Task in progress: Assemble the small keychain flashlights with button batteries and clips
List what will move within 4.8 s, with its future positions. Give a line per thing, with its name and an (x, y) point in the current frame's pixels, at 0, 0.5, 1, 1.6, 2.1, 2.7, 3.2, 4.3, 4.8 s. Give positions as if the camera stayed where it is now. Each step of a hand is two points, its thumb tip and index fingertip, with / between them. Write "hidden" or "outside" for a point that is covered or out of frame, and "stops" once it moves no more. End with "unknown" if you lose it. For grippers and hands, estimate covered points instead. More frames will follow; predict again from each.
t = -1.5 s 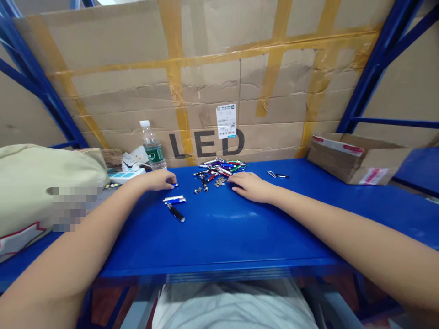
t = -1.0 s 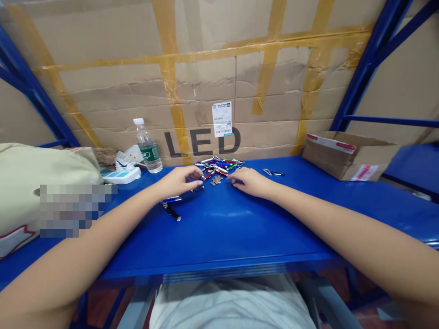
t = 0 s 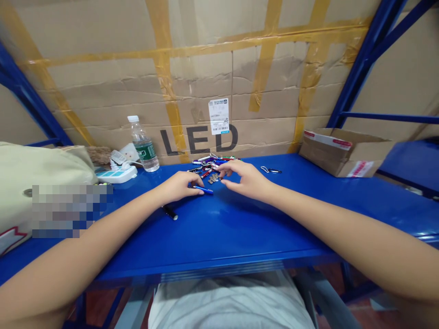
left hand: (204, 193)/(204, 188) (211, 193)/(215, 189) (212, 195)/(215, 195) (214, 195)/(215, 194) (214, 195)/(215, 194) (212, 194)/(215, 190) stops
right hand: (224, 180)/(215, 172) (223, 182)/(214, 174) (219, 189)/(212, 182) (220, 187)/(213, 182) (220, 189)/(213, 183) (225, 188)/(217, 187) (224, 186)/(217, 183) (221, 182)/(216, 182) (221, 188)/(213, 187)

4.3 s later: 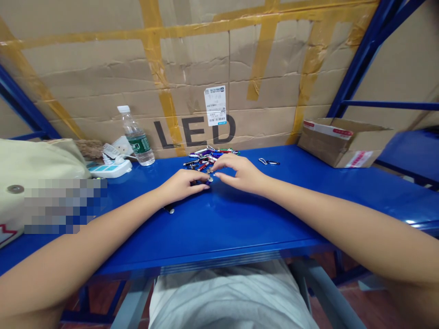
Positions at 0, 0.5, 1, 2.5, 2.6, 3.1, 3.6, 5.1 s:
silver button battery: hidden hidden hidden (227, 180) (228, 180) (227, 180) (227, 181) (214, 172)
right hand: (218, 174)/(213, 174) (218, 181)/(210, 180) (222, 173)/(212, 170) (231, 181)/(228, 180) (229, 180)/(227, 179) (229, 179)/(226, 180) (229, 181)/(227, 183) (215, 173)/(213, 173)

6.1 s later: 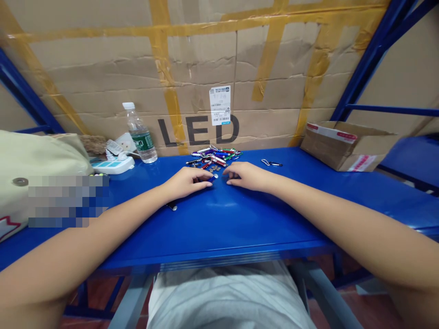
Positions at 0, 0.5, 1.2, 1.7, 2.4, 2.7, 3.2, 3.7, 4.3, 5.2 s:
blue keychain flashlight: (209, 179) (209, 179) (208, 179) (201, 160) (203, 162) (203, 163) (206, 172) (209, 178) stops
flashlight end cap with metal clip: hidden hidden hidden hidden (207, 186) (210, 190) (215, 181) (220, 173) (219, 174) (220, 177)
left hand: (212, 185)/(215, 178) (211, 185)/(215, 179) (211, 185)/(214, 179) (205, 165)/(204, 158) (207, 167)/(206, 161) (208, 167)/(207, 162) (210, 177)/(211, 171) (211, 184)/(214, 178) stops
right hand: (229, 181)/(222, 176) (231, 182)/(230, 183) (219, 179)/(215, 171) (206, 199)/(196, 181) (212, 186)/(209, 182) (211, 193)/(202, 192) (227, 176)/(221, 173) (220, 177)/(219, 174) (221, 177)/(215, 170) (221, 178)/(220, 176)

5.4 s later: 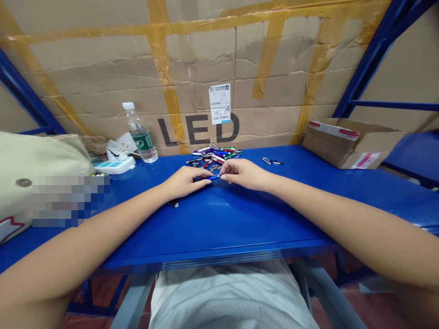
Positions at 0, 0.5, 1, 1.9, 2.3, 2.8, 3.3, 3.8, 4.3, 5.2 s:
flashlight end cap with metal clip: (221, 176) (222, 180) (223, 185) (222, 175) (224, 177) (222, 172) (222, 175) stops
left hand: (210, 182)/(214, 178) (211, 184)/(216, 179) (212, 186)/(219, 182) (210, 179)/(214, 173) (213, 179)/(218, 174) (210, 179)/(212, 172) (211, 173)/(213, 179) (212, 178)/(213, 181) stops
right hand: (221, 177)/(221, 176) (224, 183)/(227, 185) (223, 188)/(230, 190) (218, 172)/(225, 185) (223, 177)/(229, 181) (218, 169)/(223, 186) (222, 177)/(224, 174) (220, 178)/(231, 188) (224, 165)/(229, 177) (229, 183)/(233, 184)

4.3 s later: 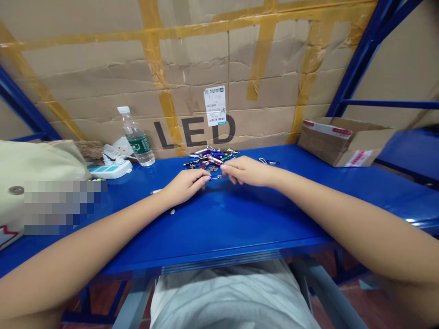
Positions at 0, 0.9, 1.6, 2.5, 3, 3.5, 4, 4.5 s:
blue keychain flashlight: (210, 178) (210, 178) (207, 194) (209, 177) (210, 177) (209, 173) (214, 167) (215, 159)
left hand: (209, 178)/(210, 182) (209, 179)/(212, 179) (210, 184)/(199, 195) (207, 172)/(206, 177) (207, 173)/(209, 174) (206, 169)/(206, 169) (215, 167)/(208, 167) (214, 152)/(210, 155)
right hand: (220, 167)/(226, 179) (226, 184)/(230, 186) (215, 187)/(215, 182) (216, 179)/(222, 184) (217, 174)/(224, 185) (216, 171)/(223, 185) (221, 166)/(226, 181) (224, 160)/(228, 172)

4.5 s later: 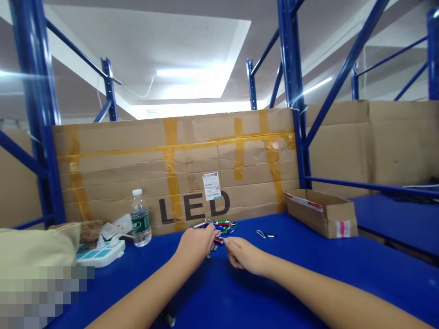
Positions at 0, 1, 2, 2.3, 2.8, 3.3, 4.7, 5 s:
silver keychain flashlight: hidden hidden hidden hidden hidden hidden (167, 276) (195, 231)
left hand: (215, 231)/(211, 233) (203, 249)/(202, 245) (204, 244)/(199, 247) (204, 244)/(197, 256) (205, 245)/(197, 257) (207, 248)/(197, 258) (172, 274)/(163, 272) (196, 232)/(187, 239)
right hand: (224, 239)/(230, 255) (231, 247)/(233, 254) (238, 236)/(250, 240) (242, 237)/(251, 238) (240, 236)/(250, 239) (239, 237)/(249, 239) (238, 234)/(244, 240) (236, 228)/(240, 234)

